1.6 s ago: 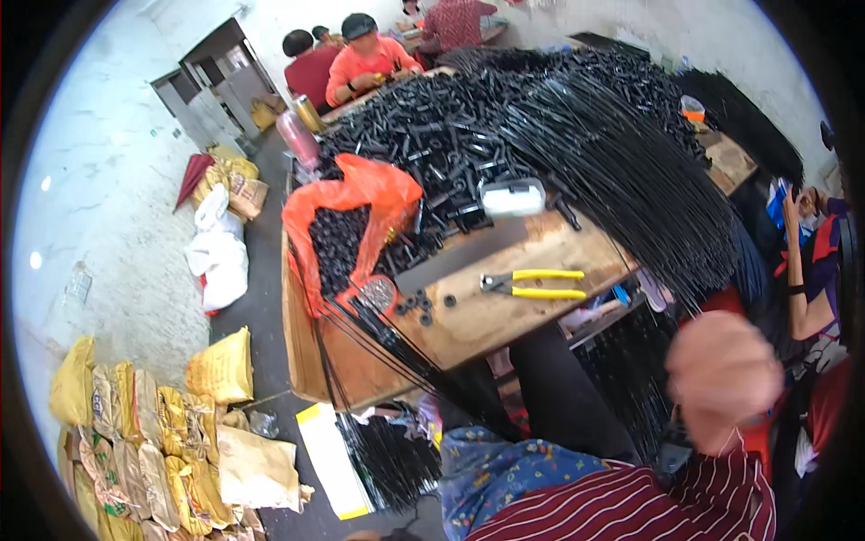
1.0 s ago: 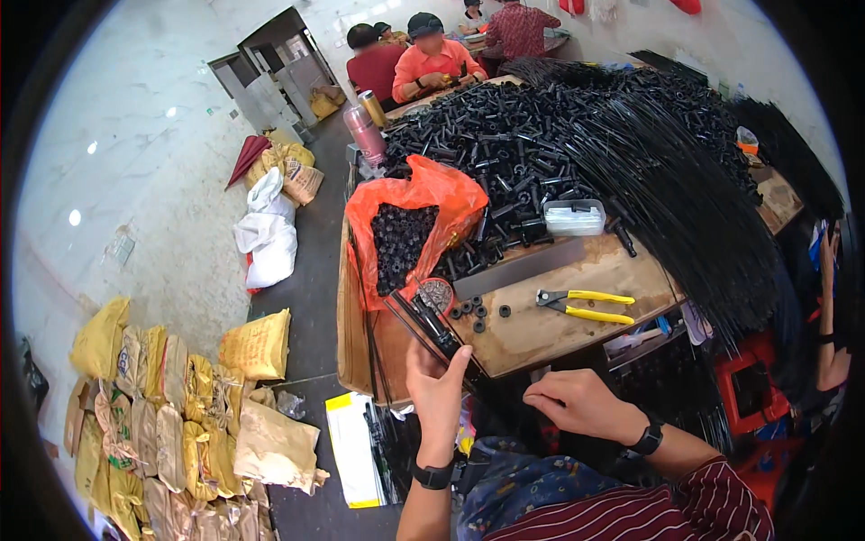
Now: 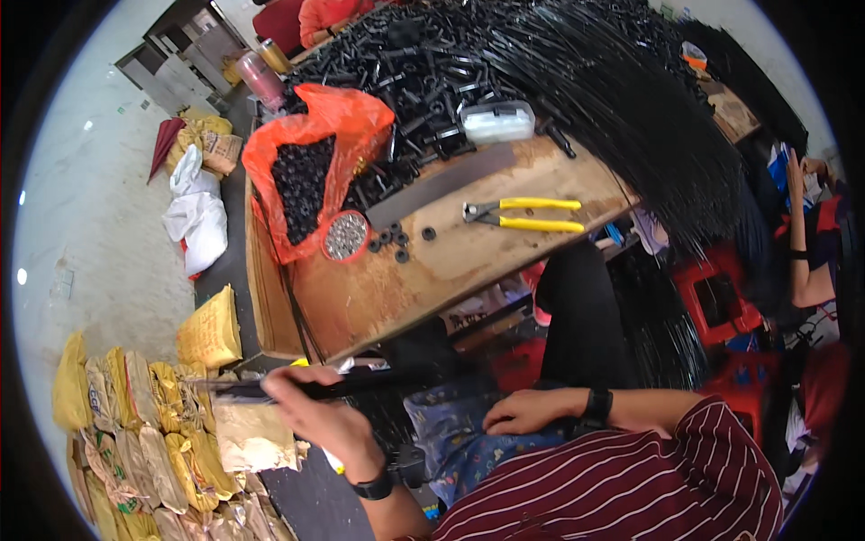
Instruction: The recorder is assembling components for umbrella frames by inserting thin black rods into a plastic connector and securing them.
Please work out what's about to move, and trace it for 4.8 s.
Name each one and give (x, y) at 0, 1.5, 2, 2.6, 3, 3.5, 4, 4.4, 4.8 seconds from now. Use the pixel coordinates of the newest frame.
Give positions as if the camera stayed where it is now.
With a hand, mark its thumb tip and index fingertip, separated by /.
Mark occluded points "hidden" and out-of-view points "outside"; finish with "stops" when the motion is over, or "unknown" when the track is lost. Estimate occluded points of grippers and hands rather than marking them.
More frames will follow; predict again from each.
bundle of thin black umbrella ribs: (345, 384) (476, 297) (433, 284) (448, 267) (455, 259) (442, 277) (456, 284) (498, 324) (542, 366)
left hand: (264, 379)/(295, 377) (450, 305)/(435, 295) (372, 341)/(360, 330) (376, 210)/(374, 188) (388, 209)/(378, 181) (369, 209)/(378, 191) (373, 228)/(397, 196) (360, 321)/(376, 302) (329, 488)/(336, 472)
right hand: (493, 436)/(485, 428) (459, 315)/(471, 306) (414, 304)/(434, 298) (424, 201)/(412, 211) (417, 178)/(405, 192) (403, 190)/(399, 199) (416, 194)/(395, 201) (732, 250)/(693, 261) (784, 330)/(766, 387)

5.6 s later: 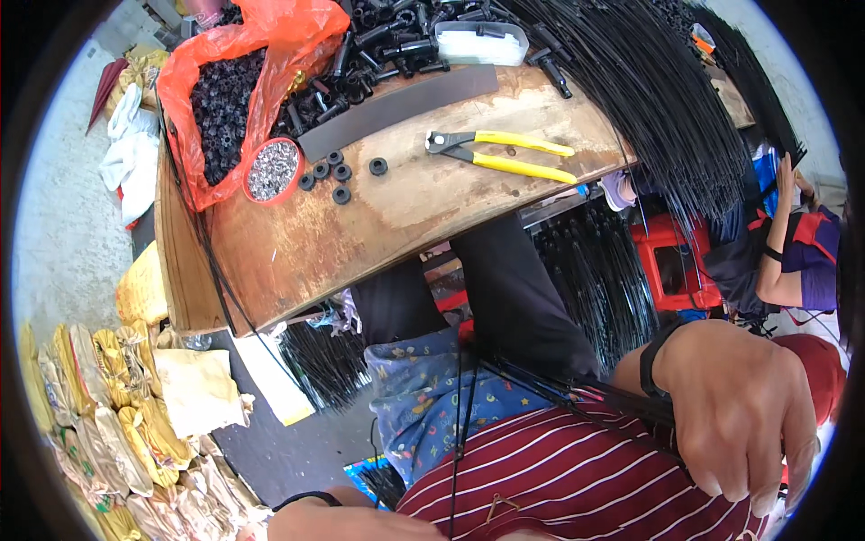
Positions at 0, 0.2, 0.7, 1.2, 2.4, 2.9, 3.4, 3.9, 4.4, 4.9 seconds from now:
bundle of thin black umbrella ribs: (581, 392) (591, 398) (462, 309) (468, 249) (451, 240) (448, 265) (438, 257) (428, 258) (432, 277) (466, 191)
left hand: outside outside (329, 199)/(339, 154) (334, 178)/(339, 142) (357, 178)/(366, 144) (362, 100)/(346, 45) (354, 112)/(381, 115) (354, 133)/(347, 90) (378, 147)/(331, 74) (458, 157)/(392, 72)

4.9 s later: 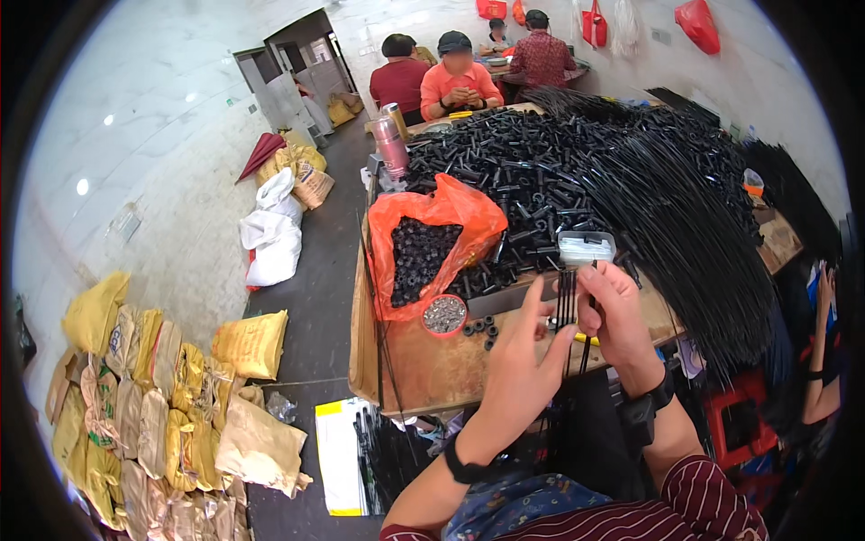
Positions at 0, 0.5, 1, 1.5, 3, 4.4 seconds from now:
bundle of thin black umbrella ribs: (566, 345) (567, 351) (574, 354) (573, 351) (537, 359) (540, 368)
left hand: (565, 329)/(542, 285) outside outside outside (497, 296)/(494, 269) (490, 295)/(502, 276)
right hand: (586, 271)/(582, 289) (592, 270)/(578, 284) (602, 269)/(585, 285) (600, 270)/(582, 288) (533, 277)/(529, 296) (509, 313)/(515, 315)

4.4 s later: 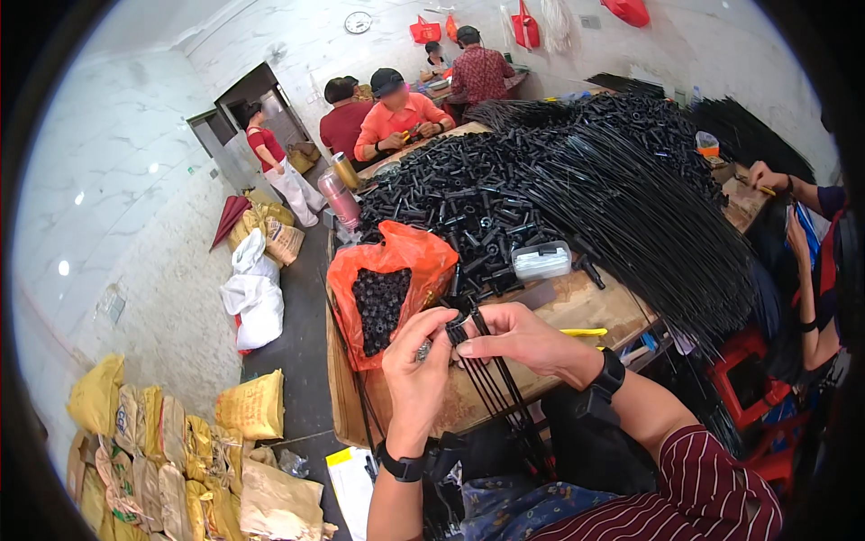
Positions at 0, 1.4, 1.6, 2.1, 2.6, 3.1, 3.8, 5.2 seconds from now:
bundle of thin black umbrella ribs: (503, 395) (493, 401) (494, 401) (490, 398) (485, 403) (487, 404) (490, 407) (494, 403)
left hand: (444, 334)/(450, 316) (444, 343)/(441, 320) (449, 338)/(447, 316) (455, 330)/(450, 308) (457, 338)/(454, 313) (437, 341)/(433, 321) (445, 351)/(439, 326) (459, 342)/(453, 315)
right hand: (462, 350)/(470, 350) (455, 353)/(461, 352) (462, 350)/(467, 348) (465, 344)/(467, 342) (468, 351)/(463, 345) (465, 358)/(465, 366) (460, 368)/(465, 371) (461, 306)/(466, 317)

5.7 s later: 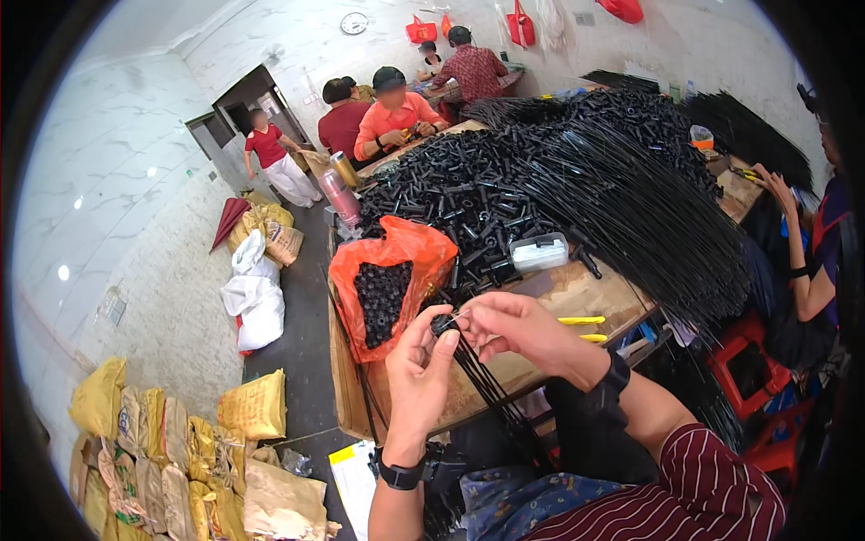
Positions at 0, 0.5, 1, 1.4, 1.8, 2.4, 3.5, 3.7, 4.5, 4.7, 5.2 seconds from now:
yellow-handled cutting pliers: (570, 327) (570, 327) (570, 327) (570, 327) (570, 327) (570, 327) (570, 327) (570, 327) (548, 323) (546, 351) (503, 327)
round black plastic connector: (443, 325) (445, 321) (454, 322) (450, 319) (440, 317) (432, 319) (428, 320) (427, 323) (421, 334) (421, 333) (433, 322)
left hand: (457, 333)/(452, 308) (460, 330)/(453, 304) (468, 332)/(462, 305) (464, 328)/(460, 304) (452, 328)/(445, 299) (437, 324)/(436, 299) (441, 326)/(436, 303) (440, 326)/(436, 311) (428, 346)/(438, 327) (435, 338)/(445, 329) (414, 315)/(451, 301)
right hand: (476, 310)/(463, 322) (482, 330)/(467, 301) (478, 316)/(471, 304) (475, 315)/(473, 313) (473, 349)/(472, 342) (466, 354)/(470, 346) (460, 362)/(467, 357) (467, 369)/(473, 365) (547, 335)/(545, 318) (534, 350)/(529, 350) (506, 335)/(487, 295)

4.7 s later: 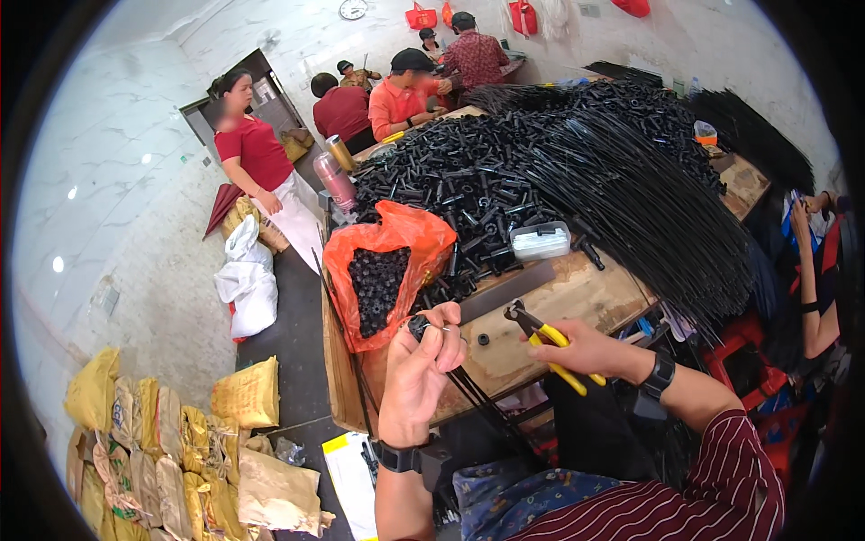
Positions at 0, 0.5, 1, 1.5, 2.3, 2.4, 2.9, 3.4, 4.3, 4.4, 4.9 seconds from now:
bundle of thin black umbrella ribs: (480, 399) (483, 391) (486, 388) (490, 376) (482, 387) (481, 386) (485, 388) (486, 396) (490, 397) stops
yellow-handled cutting pliers: (547, 345) (505, 322) (507, 308) (532, 328) (523, 296) (522, 308) (525, 314) (526, 336) (534, 332) stops
round black plastic connector: (419, 325) (431, 313) (445, 306) (460, 308) (447, 312) (447, 313) (454, 310) (453, 318) (458, 318) (460, 319) (466, 321)
left hand: (433, 330)/(444, 321) (411, 306)/(450, 291) (432, 301)/(454, 284) (448, 303)/(474, 292) (431, 305)/(459, 291) (432, 305)/(461, 292) (440, 301)/(464, 292) (436, 304)/(468, 300) (439, 303)/(479, 302) (443, 304)/(480, 303) (448, 308)/(480, 305)
right hand: (534, 343)/(529, 342) (508, 328)/(489, 285) (519, 305)/(489, 271) (532, 364)/(523, 321) (539, 321)/(516, 275) (539, 331)/(518, 286) (545, 334)/(523, 284) (546, 365)/(523, 351) (546, 331)/(521, 338) (547, 330)/(519, 330) (550, 336)/(526, 333)

